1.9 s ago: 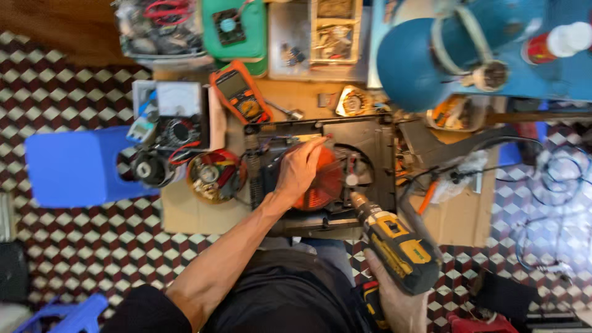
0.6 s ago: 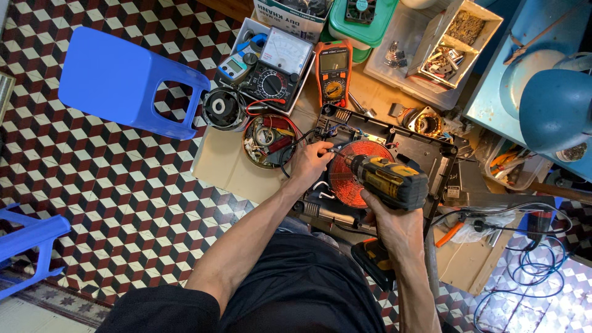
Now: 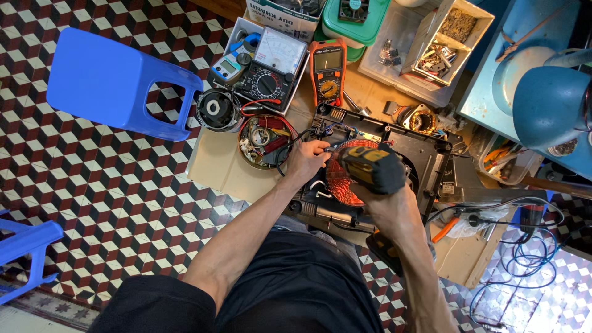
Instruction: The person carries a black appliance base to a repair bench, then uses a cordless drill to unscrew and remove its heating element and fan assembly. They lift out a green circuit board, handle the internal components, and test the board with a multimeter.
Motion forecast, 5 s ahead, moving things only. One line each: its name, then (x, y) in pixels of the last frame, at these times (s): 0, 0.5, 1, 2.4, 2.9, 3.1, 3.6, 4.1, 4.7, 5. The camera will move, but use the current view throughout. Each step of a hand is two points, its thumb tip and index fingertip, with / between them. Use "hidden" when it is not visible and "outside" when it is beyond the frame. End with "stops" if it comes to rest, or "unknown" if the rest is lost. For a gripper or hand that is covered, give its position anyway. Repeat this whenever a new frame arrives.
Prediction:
yellow and black cordless drill: (372, 170) (360, 160) (354, 172) (449, 314) (439, 319) (432, 326) outside (460, 312) (455, 278) (477, 281)
left hand: (329, 153)/(329, 144) (330, 151)/(328, 141) (328, 153)/(329, 147) (414, 165)/(416, 160) (425, 152)/(421, 157) (427, 144)/(434, 146) (316, 178)/(315, 161) (308, 184)/(300, 167) (305, 171)/(300, 174) (315, 173)/(310, 172)
right hand: (350, 184)/(358, 169) (340, 174)/(355, 160) (336, 179)/(363, 162) (407, 313)/(416, 302) (392, 321)/(401, 306) (397, 321)/(404, 311) (438, 324)/(448, 317) (465, 306)/(452, 291) (438, 267)/(432, 272) (434, 262)/(432, 260)

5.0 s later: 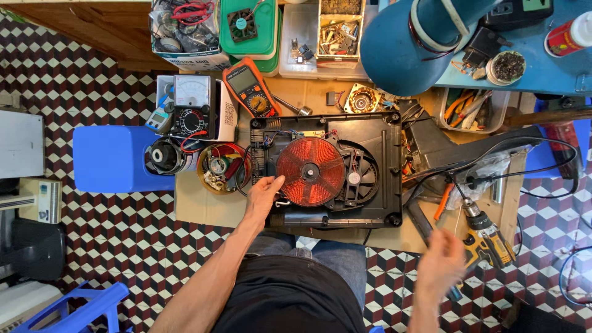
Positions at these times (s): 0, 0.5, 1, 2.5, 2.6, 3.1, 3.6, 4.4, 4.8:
round copper heating coil: (310, 172) (320, 173) (326, 206) (316, 240) (345, 233) (378, 197) (167, 41) (221, 25) (223, 36)
left hand: (280, 179)/(281, 179) (299, 183)/(296, 181) (298, 214)/(299, 201) (279, 208)/(281, 186) (297, 194)/(306, 183) (312, 167)/(344, 175) (168, 69)/(166, 46) (209, 27)/(197, 23) (283, 164)/(284, 153)
right hand: (437, 235)/(439, 234) (351, 195)/(347, 194) (386, 201)/(364, 199) (348, 262)/(362, 253) (367, 254)/(383, 256) (398, 222)/(398, 215) (329, 180)/(346, 148) (369, 270)/(394, 257) (368, 267)/(391, 251)

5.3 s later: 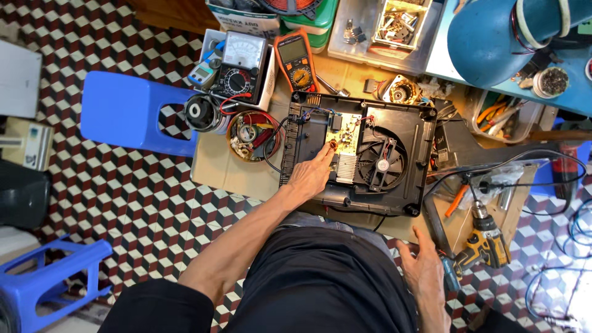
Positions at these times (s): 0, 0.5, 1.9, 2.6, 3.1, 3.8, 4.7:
yellow and black cordless drill: (485, 243) (485, 243) (485, 243) (483, 241) (542, 294) (527, 226) (497, 233)
left hand: (327, 173)/(329, 150) (329, 182)/(329, 163) (346, 215)/(350, 185) (316, 178)/(311, 163) (321, 169)/(313, 164) (344, 134)/(345, 129) (338, 137)/(341, 134)
right hand: (400, 243)/(417, 226) (440, 225)/(452, 209) (503, 251)/(510, 250) (456, 236)/(460, 238) (497, 277)/(502, 275) (485, 233)/(491, 214) (460, 241)/(449, 236)

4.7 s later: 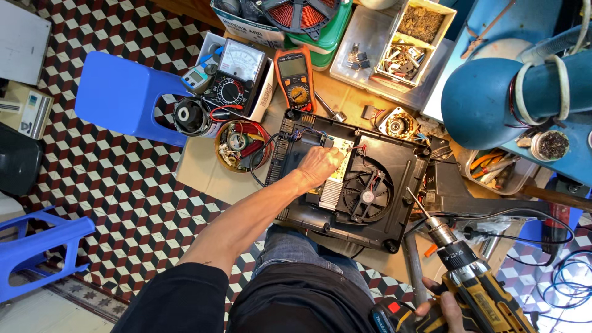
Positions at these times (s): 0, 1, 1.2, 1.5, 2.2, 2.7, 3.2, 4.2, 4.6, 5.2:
yellow and black cordless drill: (476, 291) (485, 288) (486, 276) (475, 259) (378, 231) (380, 231) (363, 231) (369, 229) (375, 236) (400, 240)
left hand: (333, 160)/(336, 158) (390, 177)/(392, 160) (391, 183)/(394, 164) (379, 226)/(379, 202) (323, 211)/(305, 186) (326, 209)/(309, 188) (326, 206)/(306, 185) (331, 208)/(321, 196) (331, 206)/(323, 196) (317, 191)/(318, 183)
right hand: (439, 289)/(429, 280) (452, 290)/(449, 279) (449, 277)/(465, 263) (431, 263)/(448, 249) (359, 247)/(370, 229) (360, 247)/(370, 235) (357, 251)/(371, 215) (356, 251)/(362, 237) (358, 258)/(368, 245) (374, 255)/(384, 241)

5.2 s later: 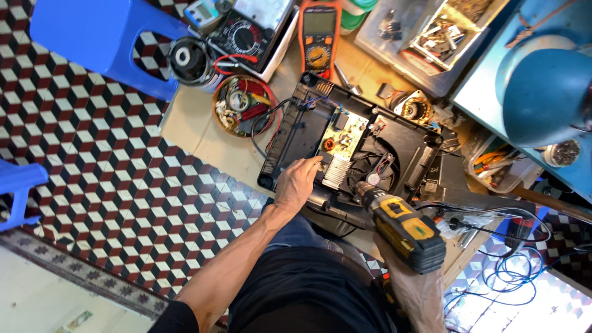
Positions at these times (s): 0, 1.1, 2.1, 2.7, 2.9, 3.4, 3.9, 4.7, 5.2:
yellow and black cordless drill: (405, 228) (421, 263) (400, 188) (405, 177) (407, 176) (418, 144) (415, 150) (413, 154) (420, 170)
left hand: (319, 168)/(321, 159) (343, 188)/(335, 187) (315, 162)/(320, 157) (312, 164)/(316, 160) (311, 164)/(315, 160) (314, 164)/(320, 162) (315, 166)/(321, 162) (314, 166)/(320, 164) (328, 150)/(330, 142)
right hand: (378, 240)/(387, 227) (393, 268)/(397, 259) (374, 191)/(381, 190) (378, 178)/(383, 181) (379, 178)/(385, 180) (391, 150)/(402, 139) (388, 163)/(398, 160) (383, 164)/(401, 157) (388, 173)/(402, 170)

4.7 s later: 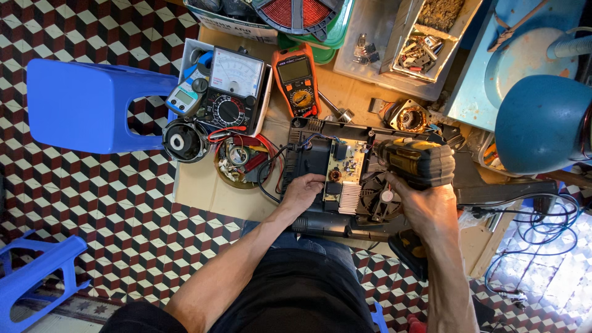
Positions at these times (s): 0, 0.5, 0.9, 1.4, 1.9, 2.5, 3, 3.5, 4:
yellow and black cordless drill: (415, 162) (425, 181) (437, 232) (450, 260) (462, 274) (400, 191) (378, 172) (375, 173) (359, 172)
left hand: (321, 185)/(326, 180) (330, 171)/(331, 161) (360, 173)/(361, 153) (385, 179)/(389, 173) (412, 148)/(418, 137) (328, 154)/(325, 140) (333, 154)/(331, 137) (334, 155)/(332, 137) (336, 158)/(335, 134)
right hand: (388, 179)/(405, 165) (394, 192)/(408, 182) (405, 238)/(412, 234) (420, 260)/(422, 257) (431, 270)/(435, 266) (373, 207)/(378, 201) (356, 186)/(363, 177) (352, 190)/(360, 178) (342, 186)/(371, 165)

